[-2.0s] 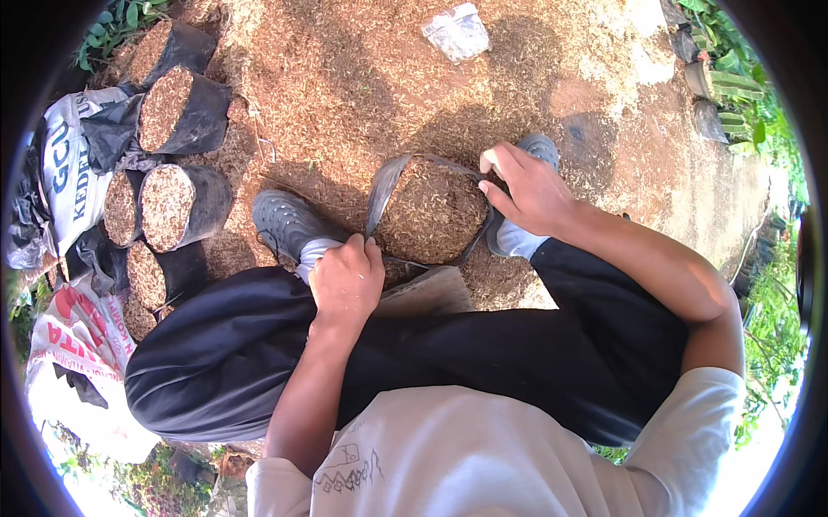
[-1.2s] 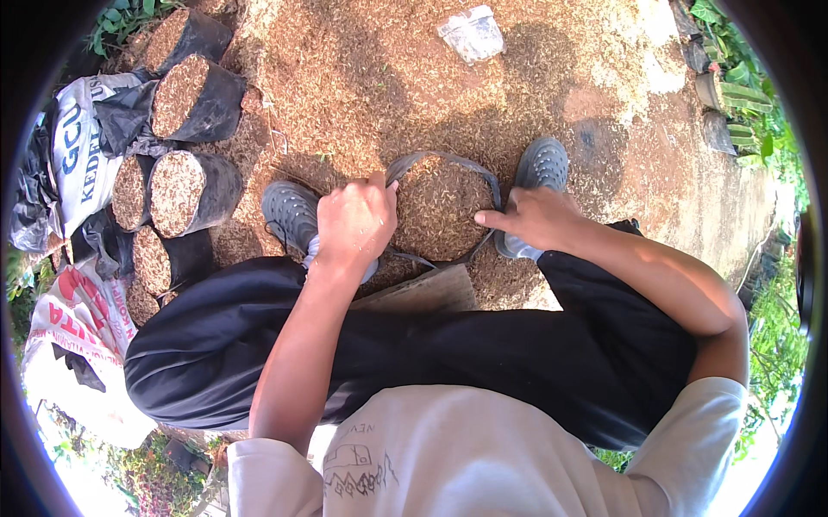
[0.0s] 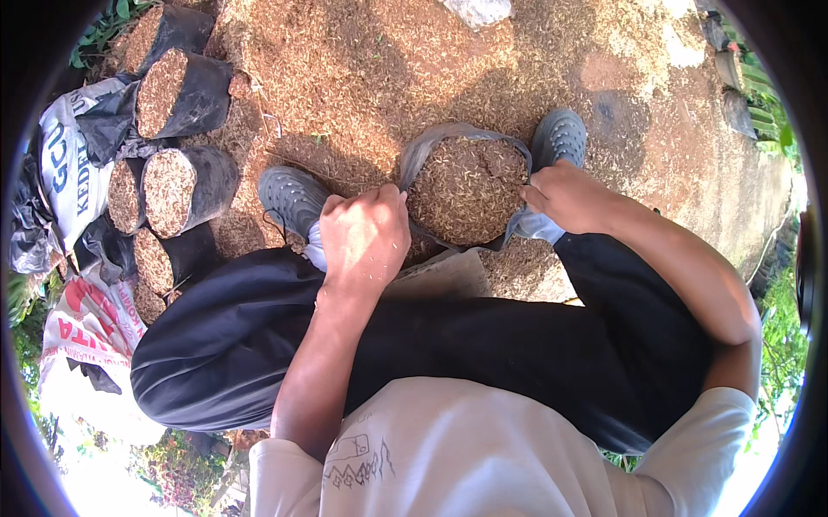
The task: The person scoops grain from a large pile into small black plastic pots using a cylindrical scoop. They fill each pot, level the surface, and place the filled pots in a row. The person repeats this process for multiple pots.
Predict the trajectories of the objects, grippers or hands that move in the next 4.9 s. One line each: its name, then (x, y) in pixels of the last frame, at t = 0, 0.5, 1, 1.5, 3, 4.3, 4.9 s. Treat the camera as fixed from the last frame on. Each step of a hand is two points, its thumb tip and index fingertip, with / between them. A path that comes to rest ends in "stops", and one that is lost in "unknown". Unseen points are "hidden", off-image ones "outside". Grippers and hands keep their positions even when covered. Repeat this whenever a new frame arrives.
left hand: (396, 197)/(385, 211) (398, 196)/(372, 191) (406, 201)/(377, 174) (430, 160)/(390, 121) (446, 200)/(380, 124) (460, 196)/(389, 108) (337, 22)/(348, 8)
right hand: (528, 196)/(543, 205) (511, 197)/(549, 205) (506, 194)/(554, 206) (484, 167)/(545, 176) (471, 203)/(501, 112) (493, 184)/(502, 81) outside

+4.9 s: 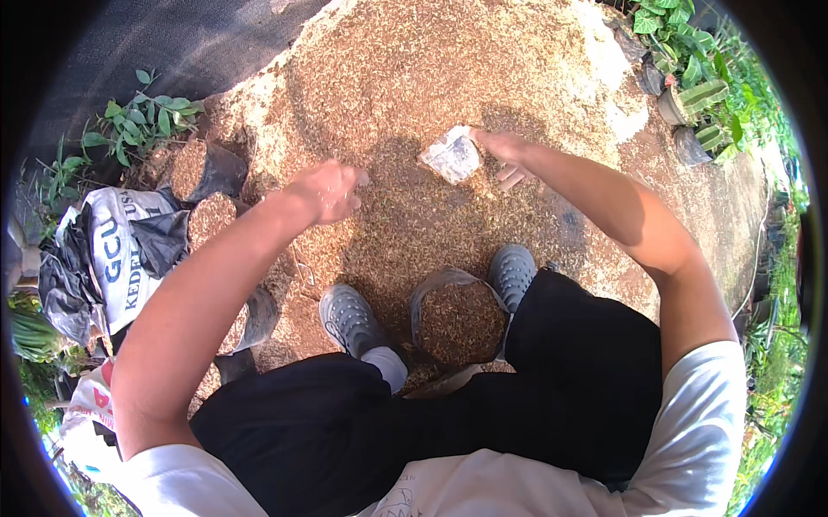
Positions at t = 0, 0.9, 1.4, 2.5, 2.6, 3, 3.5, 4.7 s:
gray plastic scoop pot: (452, 155) (488, 120) (463, 139) (491, 266) (494, 287) (485, 287) (479, 312) (479, 304)
left hand: (354, 196)/(359, 179) (384, 160)/(378, 157) (380, 153)/(373, 152) (412, 300)/(388, 299) (419, 313)/(389, 313) (417, 321)/(397, 318) (425, 342)/(410, 357) (452, 363)/(448, 379)
right hand: (467, 133)/(482, 144) (468, 146)/(494, 105) (455, 126)/(475, 115) (521, 290)/(498, 217) (517, 318)/(494, 243) (506, 341)/(478, 276) (511, 353)/(470, 299) (518, 342)/(475, 295)

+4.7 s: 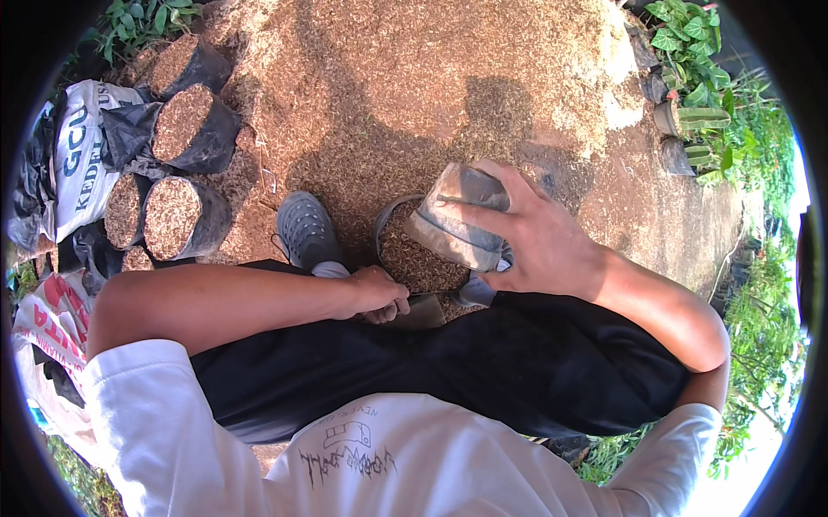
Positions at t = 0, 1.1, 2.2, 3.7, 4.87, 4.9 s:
gray plastic scoop pot: (461, 216) (467, 68) (409, 60) (468, 211) (464, 203) (465, 204)
left hand: (411, 293)/(404, 312) (350, 89)/(344, 65) (317, 62)/(333, 47) (382, 231)/(359, 227) (395, 214)/(380, 207) (395, 213)/(380, 207)
right hand: (494, 269)/(459, 206) (443, 84)/(477, 60) (413, 56)/(426, 44) (492, 268)/(459, 200) (499, 266)/(461, 199) (501, 264)/(461, 198)

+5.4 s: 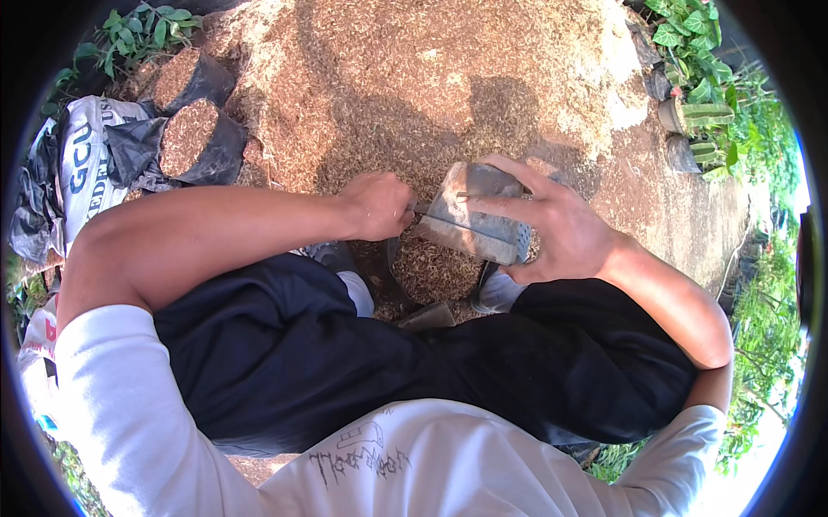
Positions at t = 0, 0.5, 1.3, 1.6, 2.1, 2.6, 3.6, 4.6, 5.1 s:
gray plastic scoop pot: (476, 213) (499, 170) (463, 93) stops
left hand: (405, 217)/(396, 213) (402, 226)/(391, 222) (407, 315)/(451, 280) (458, 295)/(487, 245) (478, 282)/(490, 228) (491, 294)/(502, 237) (479, 281)/(490, 226) (460, 273)/(468, 215) (395, 260)/(372, 252)
right hand: (522, 266)/(476, 203) (530, 176)/(512, 149) (507, 186)/(506, 175) (518, 213)/(511, 205) (521, 188)/(510, 179) (523, 181)/(510, 175) (530, 178)/(515, 175) (511, 175)/(497, 172) (464, 281)/(443, 229)

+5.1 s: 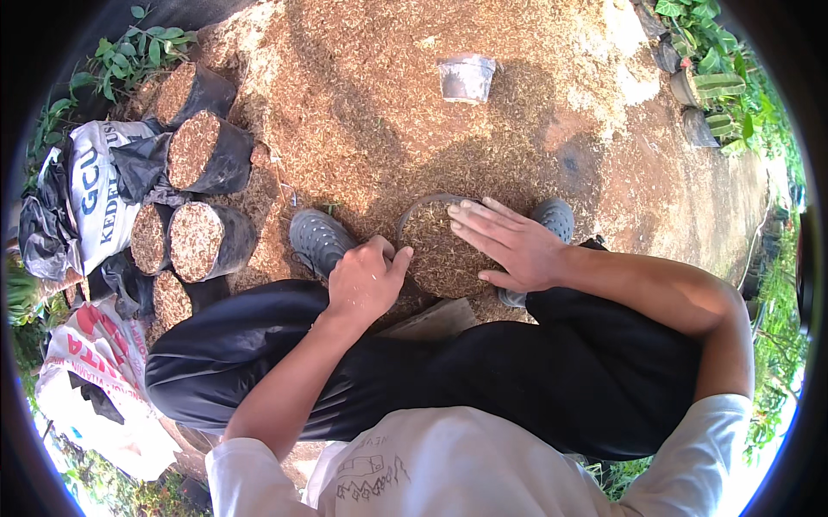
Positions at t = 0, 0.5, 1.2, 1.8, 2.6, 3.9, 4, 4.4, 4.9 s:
left hand: (407, 253)/(385, 247) (404, 251)/(388, 263) (408, 256)/(390, 265) (423, 257)/(386, 266) (419, 236)/(390, 249) (413, 231)/(400, 219) (412, 228)/(399, 218) (407, 233)/(392, 235) (401, 226)/(393, 226)
right hand: (479, 272)/(454, 218) (465, 304)/(426, 260) (468, 299)/(428, 254) (476, 284)/(436, 240) (462, 285)/(427, 235) (465, 284)/(430, 228) (464, 279)/(429, 225) (456, 277)/(425, 225) (460, 287)/(423, 230)

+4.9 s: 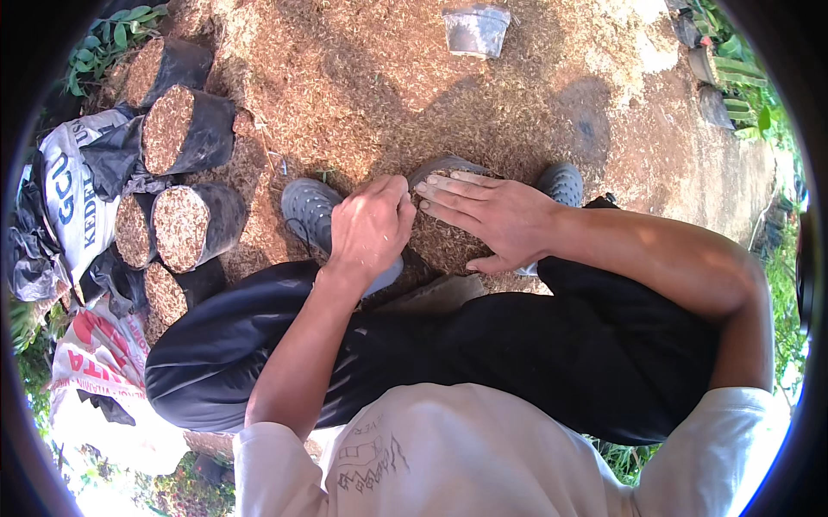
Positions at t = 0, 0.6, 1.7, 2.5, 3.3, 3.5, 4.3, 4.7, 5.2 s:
left hand: (405, 197)/(397, 197) (408, 200)/(399, 200) (502, 286)/(501, 222) (486, 302)/(505, 239) (469, 280)/(493, 241) (465, 289)/(497, 241) (429, 294)/(467, 265) (432, 292)/(459, 262) (430, 282)/(431, 272)
right hand: (470, 263)/(430, 201) (483, 269)/(444, 212) (512, 217)/(526, 229) (514, 236)/(519, 246) (502, 249)/(517, 259) (492, 245)/(509, 260) (494, 252)/(505, 266) (493, 254)/(504, 266) (509, 265)/(526, 276)

